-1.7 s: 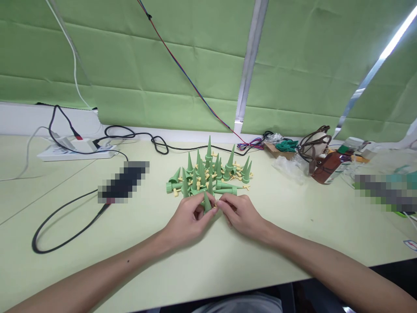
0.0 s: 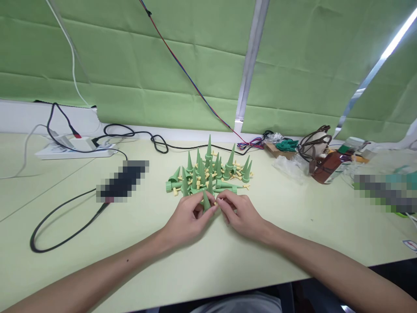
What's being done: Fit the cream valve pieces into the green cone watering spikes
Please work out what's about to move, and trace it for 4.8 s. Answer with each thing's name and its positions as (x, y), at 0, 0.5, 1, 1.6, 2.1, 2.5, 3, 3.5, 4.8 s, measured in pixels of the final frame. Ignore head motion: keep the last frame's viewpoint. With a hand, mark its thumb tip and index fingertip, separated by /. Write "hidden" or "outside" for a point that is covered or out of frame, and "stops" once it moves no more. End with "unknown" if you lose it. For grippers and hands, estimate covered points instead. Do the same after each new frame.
green cone watering spike: (207, 203) (207, 203) (208, 204) (207, 205) (207, 204) (207, 204) (207, 205) (208, 205) (209, 211)
cream valve piece: (216, 203) (217, 204) (217, 207) (219, 208) (217, 206) (217, 207) (218, 208) (219, 209) (219, 214)
left hand: (217, 206)/(214, 205) (217, 207)/(214, 207) (217, 207)/(214, 211) (216, 208)/(213, 214) (216, 207)/(213, 212) (216, 207)/(213, 211) (216, 207)/(212, 214) (217, 208)/(213, 213) (216, 215)/(212, 222)
right hand: (219, 201)/(217, 207) (219, 200)/(221, 212) (218, 201)/(220, 212) (219, 200)/(222, 214) (219, 200)/(219, 213) (219, 200)/(221, 213) (219, 201)/(221, 213) (219, 201)/(221, 213) (218, 205)/(224, 217)

